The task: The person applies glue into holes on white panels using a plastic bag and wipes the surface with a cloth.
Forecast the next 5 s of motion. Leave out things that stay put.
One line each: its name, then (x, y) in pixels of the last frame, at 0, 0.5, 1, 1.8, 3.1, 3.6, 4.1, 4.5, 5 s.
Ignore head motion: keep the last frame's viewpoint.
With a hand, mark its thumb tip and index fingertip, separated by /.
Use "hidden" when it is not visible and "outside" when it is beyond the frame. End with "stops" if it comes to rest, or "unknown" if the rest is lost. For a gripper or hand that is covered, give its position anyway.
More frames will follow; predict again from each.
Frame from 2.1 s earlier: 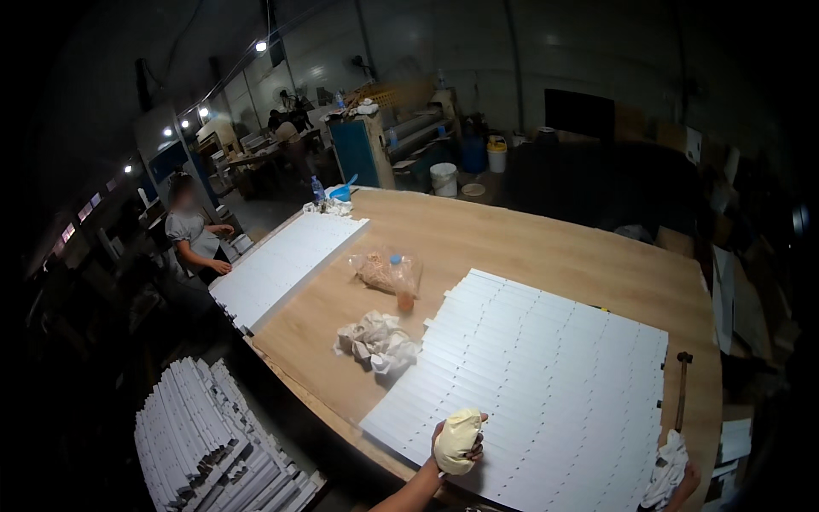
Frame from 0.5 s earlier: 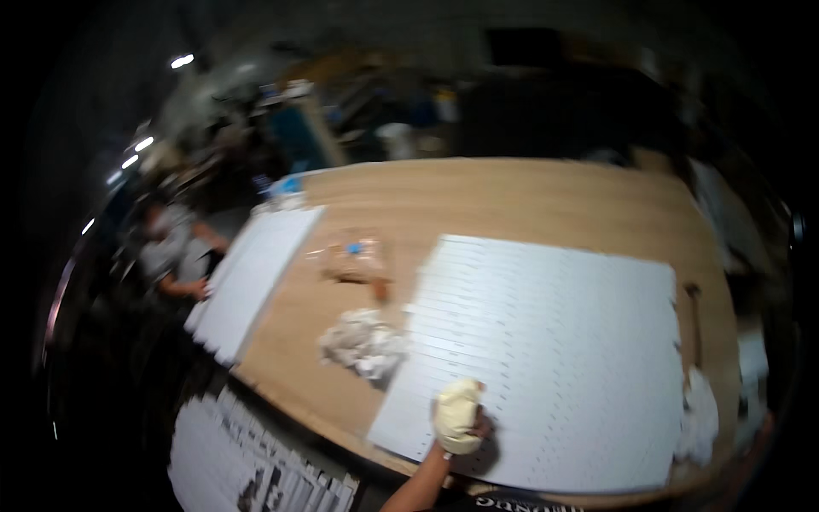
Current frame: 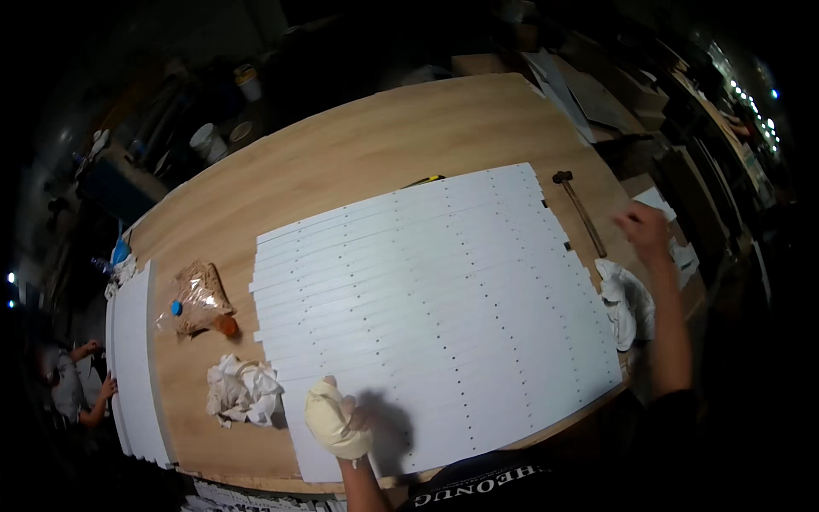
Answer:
plastic bag of cream-colored glue: (335, 419) (330, 302) (350, 202) (360, 194) (365, 202) (361, 203) (362, 212) (359, 214) (362, 222)
left hand: (307, 404)/(324, 379) (293, 291)/(325, 265) (345, 181)/(342, 184) (359, 176)/(355, 173) (362, 185)/(359, 184) (356, 187)/(353, 183) (357, 196)/(355, 194) (353, 198)/(350, 194) (356, 206)/(352, 203)
right hand: (609, 220)/(620, 219) (454, 173)/(454, 172) stops

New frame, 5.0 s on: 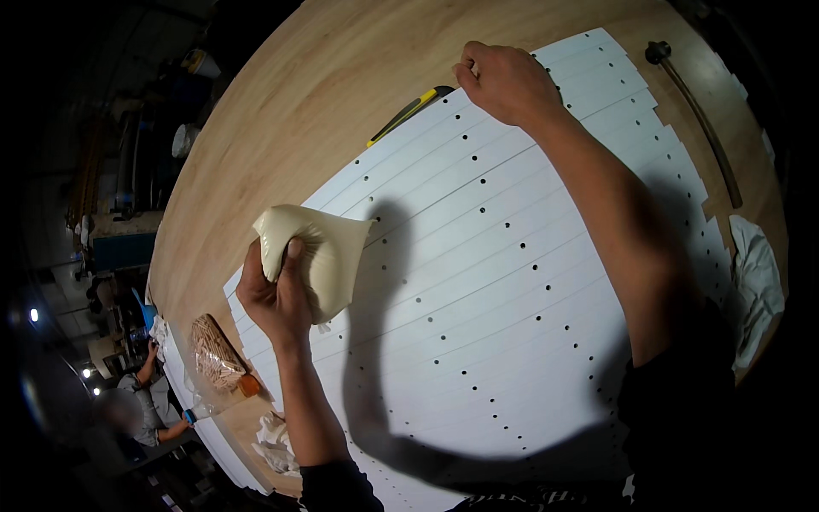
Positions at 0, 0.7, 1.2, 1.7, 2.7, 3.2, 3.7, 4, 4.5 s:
plastic bag of cream-colored glue: (317, 259) (315, 284) (329, 276) (325, 312) (343, 328) (340, 333) (361, 344) (355, 345) (372, 364)
left hand: (290, 239)/(285, 229) (293, 267)/(282, 257) (298, 264)/(295, 255) (295, 300)/(291, 292) (315, 326)/(311, 311) (318, 334)/(306, 321) (344, 346)/(332, 334) (340, 351)/(327, 340) (359, 370)/(340, 355)

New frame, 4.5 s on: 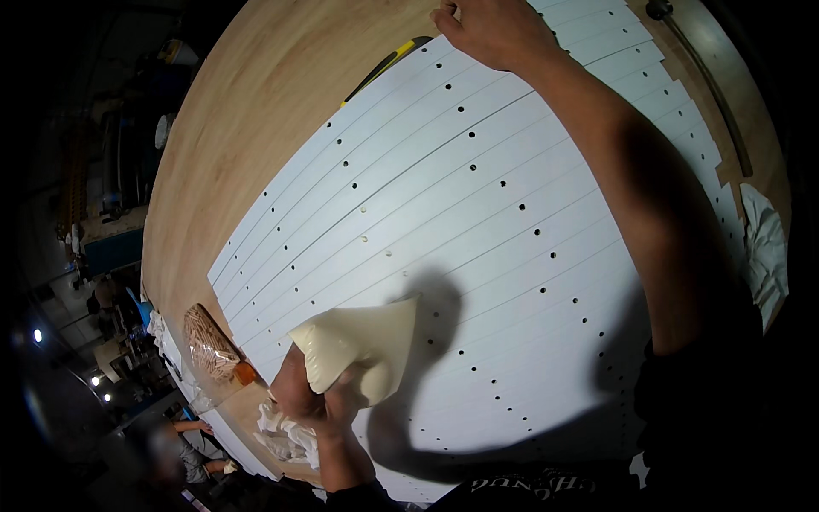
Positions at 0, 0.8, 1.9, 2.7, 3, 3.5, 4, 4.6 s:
plastic bag of cream-colored glue: (358, 349) (370, 367) (373, 388) (394, 398) (363, 447) (395, 485) (399, 439) (421, 419)
left hand: (343, 358)/(323, 341) (361, 387)/(335, 363) (360, 414)/(338, 394) (381, 422)/(349, 394) (345, 424)/(343, 412) (344, 490)/(375, 445) (360, 444)/(365, 422) (405, 413)/(394, 402)

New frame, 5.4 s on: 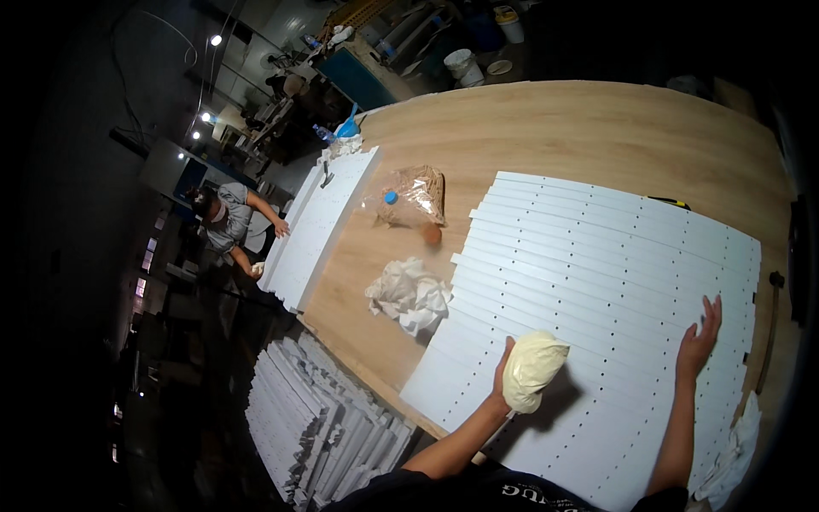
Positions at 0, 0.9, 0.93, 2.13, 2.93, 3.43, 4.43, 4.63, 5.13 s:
plastic bag of cream-colored glue: (532, 370) (560, 337) (561, 336) (574, 340) (577, 336) (572, 351) (566, 364) (569, 361) (567, 378)
left hand: (508, 335)/(548, 335) (558, 323)/(555, 318) (561, 322)/(557, 317) (574, 331)/(572, 319) (574, 326)/(574, 318) (572, 344)/(569, 336) (563, 356)/(565, 346) (567, 354)/(566, 345) (564, 372)/(565, 360)
right hand: (700, 325)/(708, 297) (695, 332)/(691, 340) (694, 332)/(690, 340) (695, 330)/(688, 338) stops

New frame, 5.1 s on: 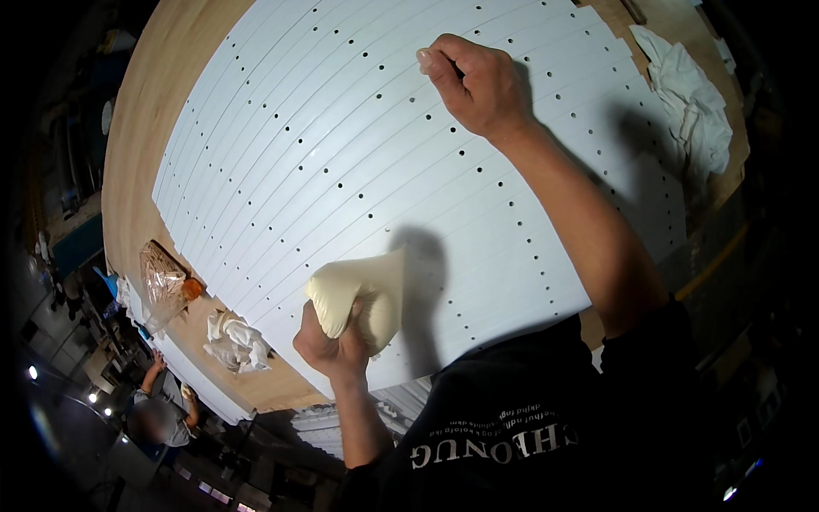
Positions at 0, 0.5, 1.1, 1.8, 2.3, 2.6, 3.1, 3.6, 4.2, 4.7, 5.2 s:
plastic bag of cream-colored glue: (358, 297) (357, 305) (377, 303) (389, 322) (389, 338) (401, 335) (344, 382) (395, 361) (409, 343) (407, 356) (421, 347)
left hand: (348, 299)/(334, 288) (343, 307)/(332, 295) (371, 302)/(352, 296) (381, 320)/(362, 314) (378, 339)/(361, 332) (394, 335)/(378, 328) (325, 376)/(332, 350) (386, 358)/(372, 346) (405, 339)/(389, 331) (399, 355)/(385, 347) (415, 344)/(404, 338)
right hand: (421, 55)/(436, 68) (420, 54)/(435, 66) (415, 57)/(432, 66) (417, 54)/(435, 69) (416, 53)/(432, 66) (410, 54)/(431, 66) (445, 108)/(456, 108) (522, 185)/(519, 187) (514, 186)/(516, 186) stops

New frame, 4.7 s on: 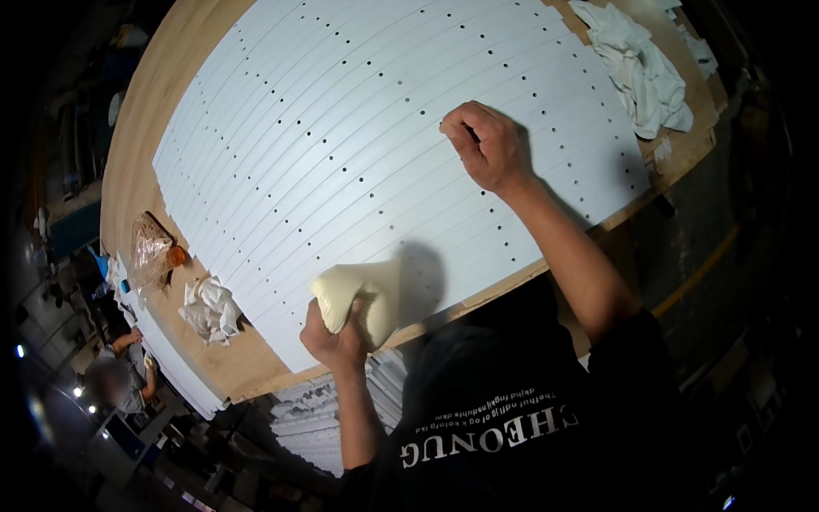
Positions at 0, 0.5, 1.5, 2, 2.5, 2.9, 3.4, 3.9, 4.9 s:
plastic bag of cream-colored glue: (358, 298) (375, 293) (379, 317) (394, 326) (393, 334) (398, 338) (351, 272) (344, 305) (331, 381)
left hand: (350, 296)/(338, 289) (369, 289)/(358, 283) (375, 312)/(359, 312) (397, 323)/(377, 321) (393, 333)/(374, 332) (402, 337)/(383, 332) (367, 271)/(327, 264) (468, 215)/(447, 173) (298, 388)/(292, 334)
right hand: (446, 125)/(454, 128) (450, 122)/(459, 130) (450, 122)/(458, 131) (445, 125)/(454, 130) (447, 125)/(456, 131) (447, 122)/(455, 129) (475, 168)/(484, 165) (581, 287)/(591, 266) (607, 263)/(609, 273)

